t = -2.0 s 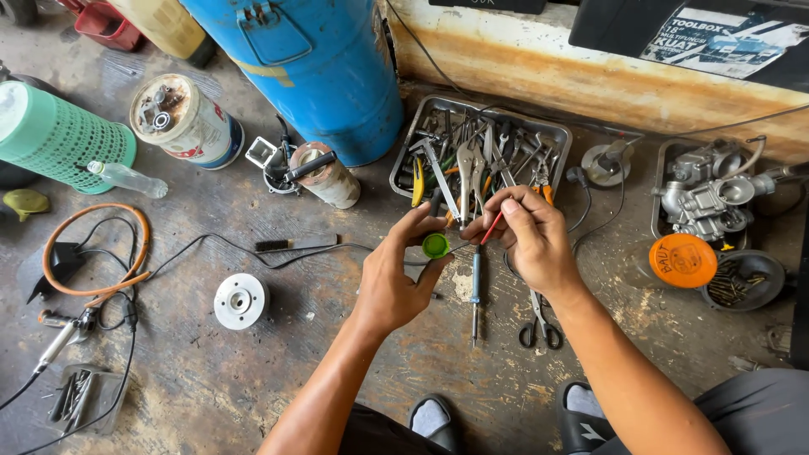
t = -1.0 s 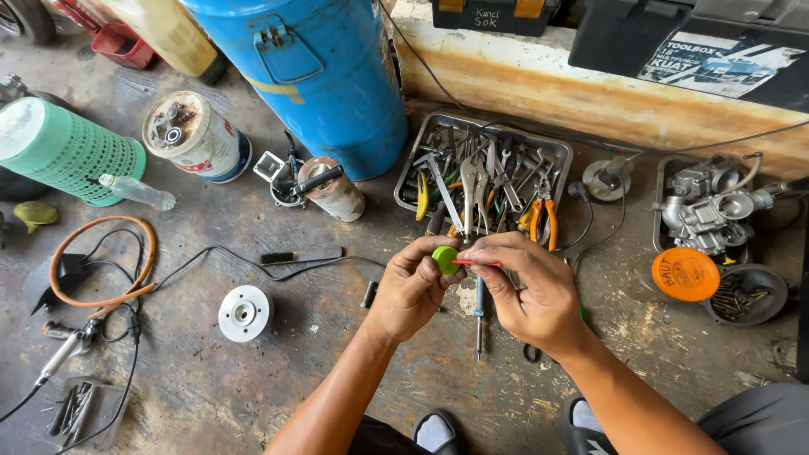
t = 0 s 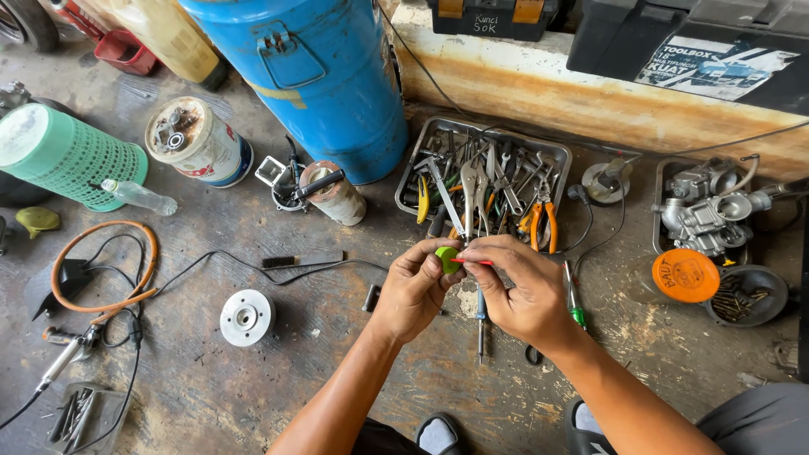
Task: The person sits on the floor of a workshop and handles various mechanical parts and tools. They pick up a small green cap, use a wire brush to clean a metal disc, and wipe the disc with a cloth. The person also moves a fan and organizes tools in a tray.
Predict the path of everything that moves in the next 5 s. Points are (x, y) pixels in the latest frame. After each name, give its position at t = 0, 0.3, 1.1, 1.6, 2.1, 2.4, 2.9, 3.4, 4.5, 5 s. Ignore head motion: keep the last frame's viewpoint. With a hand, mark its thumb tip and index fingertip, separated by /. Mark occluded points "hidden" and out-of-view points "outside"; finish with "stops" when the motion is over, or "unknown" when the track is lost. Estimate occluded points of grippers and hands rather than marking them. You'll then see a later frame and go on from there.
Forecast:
small green cap: (446, 259) (446, 258) (444, 251) (448, 260) (451, 258) (451, 260) (448, 255) (445, 249) (448, 242) (414, 230)
thin red stick: (471, 262) (473, 265) (474, 267) (501, 250) hidden hidden hidden hidden (537, 213) (494, 216)
left hand: (435, 258)/(451, 241) (435, 254)/(453, 237) (439, 253)/(448, 231) (475, 263)/(457, 236) (472, 255)/(461, 235) (469, 254)/(462, 234) (464, 252)/(458, 232) (462, 249)/(455, 227) (469, 253)/(450, 229) (419, 238)/(419, 221)
right hand: (468, 261)/(464, 254) (465, 265)/(462, 257) (470, 264)/(457, 258) (533, 229)/(503, 239) (478, 263)/(465, 256) (474, 264)/(462, 255) (466, 260)/(455, 252) (463, 253)/(451, 248) (552, 212)/(526, 207) (511, 205)/(500, 189)

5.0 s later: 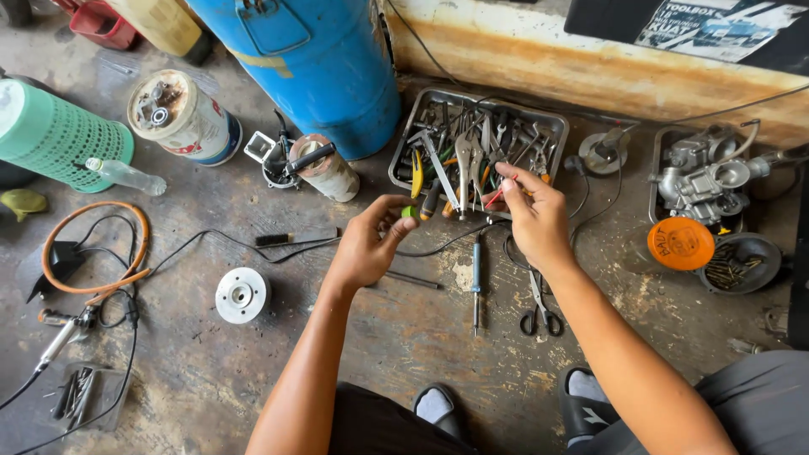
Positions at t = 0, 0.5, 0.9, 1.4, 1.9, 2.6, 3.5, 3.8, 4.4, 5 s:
small green cap: (410, 214) (383, 221) (373, 249) (362, 278) (353, 304) (342, 310) outside outside outside (302, 433)
left hand: (415, 222)/(415, 203) (391, 226)/(383, 216) (396, 244)/(391, 239) (347, 218)/(351, 214) (352, 303)/(355, 298) (340, 308)/(350, 297) outside outside outside/(288, 452) (326, 435)/(317, 421)
right hand: (513, 186)/(501, 168) (440, 263)/(441, 254) (419, 249)/(410, 240) (407, 250)/(404, 234) (434, 263)/(425, 255) (354, 323)/(344, 300) outside outside (299, 450)/(275, 445) (325, 426)/(310, 421)

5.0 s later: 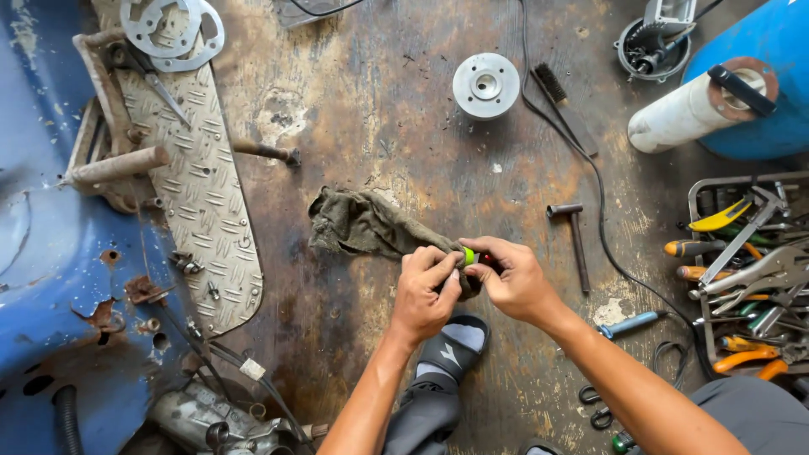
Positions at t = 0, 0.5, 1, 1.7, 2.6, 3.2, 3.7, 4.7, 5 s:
small green cap: (468, 257) (469, 256) (475, 257) (497, 245) (618, 225) stops
dirty olive cloth: (373, 227) (376, 224) (366, 234) (344, 195) stops
finned round metal disc: (485, 86) (485, 86) (485, 86) (485, 86) (485, 86) (485, 86) (490, 81) (477, 150) (493, 140)
wire brush: (564, 109) (564, 109) (564, 109) (564, 109) (564, 109) (564, 109) (564, 109) (549, 102) (561, 101)
left hand: (459, 272)/(465, 256) (459, 274)/(469, 259) (350, 244)/(359, 234) (457, 239)/(455, 247) (561, 245)/(562, 244) (508, 136)/(472, 93) (498, 124)/(479, 56) (451, 145)/(468, 143) (469, 135)/(475, 121)
right hand: (466, 267)/(463, 249) (466, 264)/(460, 244) (482, 260)/(465, 240) (503, 253)/(499, 234) (607, 236)/(626, 225) (599, 205)/(607, 192) (546, 133)/(554, 122) (555, 133)/(568, 119) (572, 132)/(584, 129)

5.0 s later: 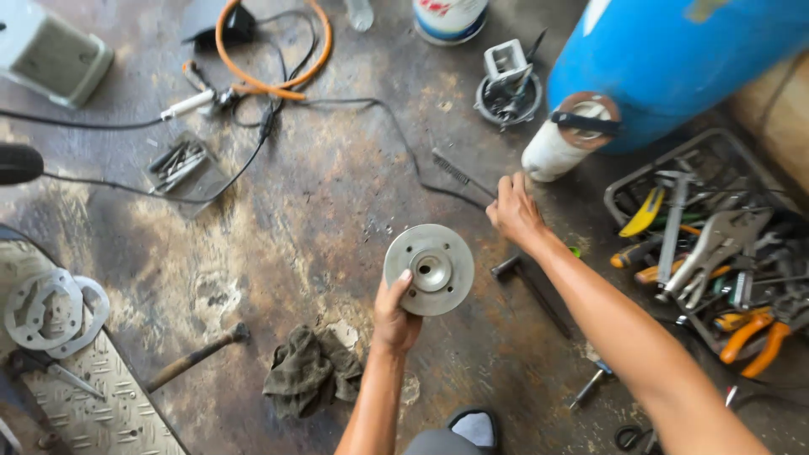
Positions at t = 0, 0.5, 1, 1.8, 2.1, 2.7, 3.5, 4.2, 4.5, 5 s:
finned round metal disc: (429, 269) (668, 376) outside outside outside outside outside outside outside outside
wire brush: (470, 179) (776, 241) (795, 376) (742, 379) (745, 366) (705, 359) (719, 378) (776, 381) (730, 387) (730, 382)
left hand: (405, 274)/(404, 255) (517, 296)/(566, 260) (633, 397)/(680, 371) (674, 409)/(664, 347) (667, 417)/(662, 355) (664, 401)/(653, 342) (665, 413)/(650, 345) (691, 435)/(669, 351) (710, 449)/(672, 352) (698, 439)/(669, 353)
right hand: (496, 202)/(504, 194) outside outside (789, 413)/(756, 363) (793, 394)/(759, 357) (768, 382)/(725, 340) (793, 404)/(734, 352) (748, 401)/(758, 393) (768, 401)/(780, 392) (775, 403)/(767, 380)

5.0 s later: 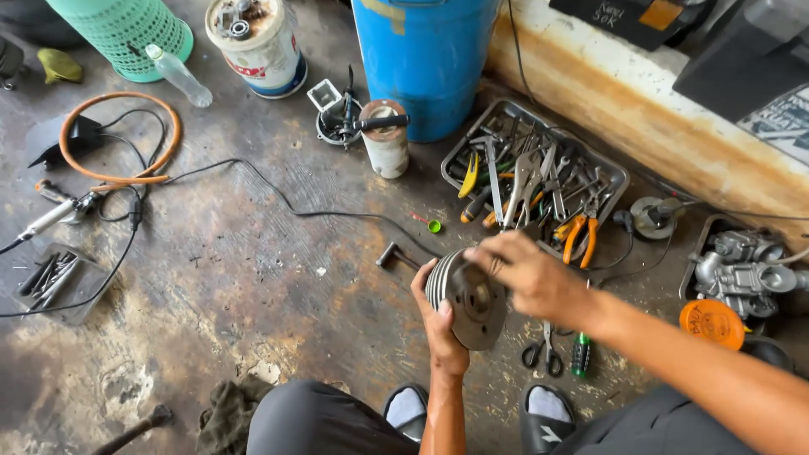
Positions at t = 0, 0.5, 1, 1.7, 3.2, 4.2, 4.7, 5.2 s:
finned round metal disc: (468, 300) (457, 275) (442, 231) (457, 220) (456, 231) (457, 244) (453, 237) (444, 238)
wire brush: (483, 268) (507, 215) (470, 207) (484, 202) (491, 188) (502, 186) (500, 192) (533, 186)
left hand: (447, 308)/(434, 263) (425, 274)/(423, 229) (407, 213)/(410, 169) (449, 188)/(451, 159) (426, 195)/(438, 176) (419, 194)/(444, 191) (415, 194)/(439, 185) (388, 193)/(431, 172)
right hand: (512, 269)/(464, 249) (496, 236)/(454, 220) (490, 212)/(461, 186) (516, 203)/(476, 179) (518, 187)/(484, 165) (512, 192)/(474, 176) (519, 199)/(479, 177) (536, 194)/(528, 154)

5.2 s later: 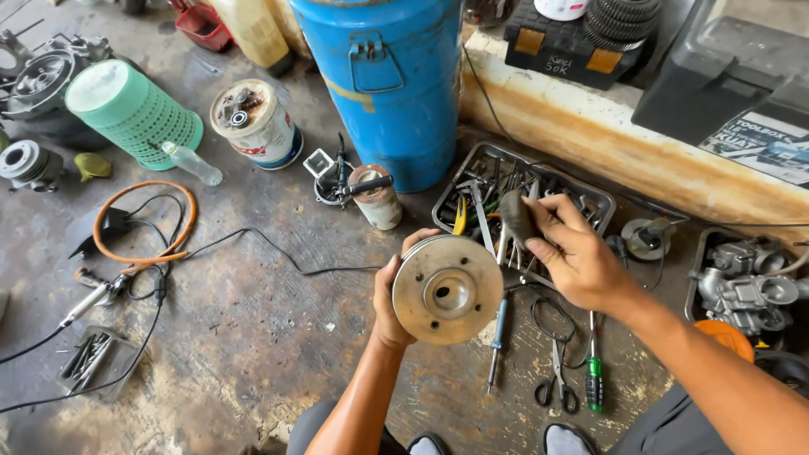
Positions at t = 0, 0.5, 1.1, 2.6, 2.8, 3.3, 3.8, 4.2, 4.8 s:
finned round metal disc: (446, 289) (449, 281) (441, 267) (446, 268) (448, 270) (450, 271) (442, 269) (439, 270) (434, 265)
wire brush: (523, 235) (536, 267) (530, 274) (500, 255) (490, 271) (481, 273) (469, 278) (475, 274) (477, 277)
left hand: (391, 254)/(429, 229) (394, 252)/(439, 227) (380, 246)/(430, 228) (395, 238)/(439, 241) (401, 234)/(443, 240) (401, 233)/(440, 240) (392, 244)/(428, 241) (390, 248)/(430, 241) (391, 257)/(399, 244)
right hand: (527, 242)/(515, 207) (532, 241)/(512, 219) (520, 242)/(498, 224) (519, 247)/(487, 237) (514, 257)/(473, 251) (505, 263)/(467, 259) (496, 268)/(460, 260) (511, 263)/(476, 260) (505, 271)/(471, 260)

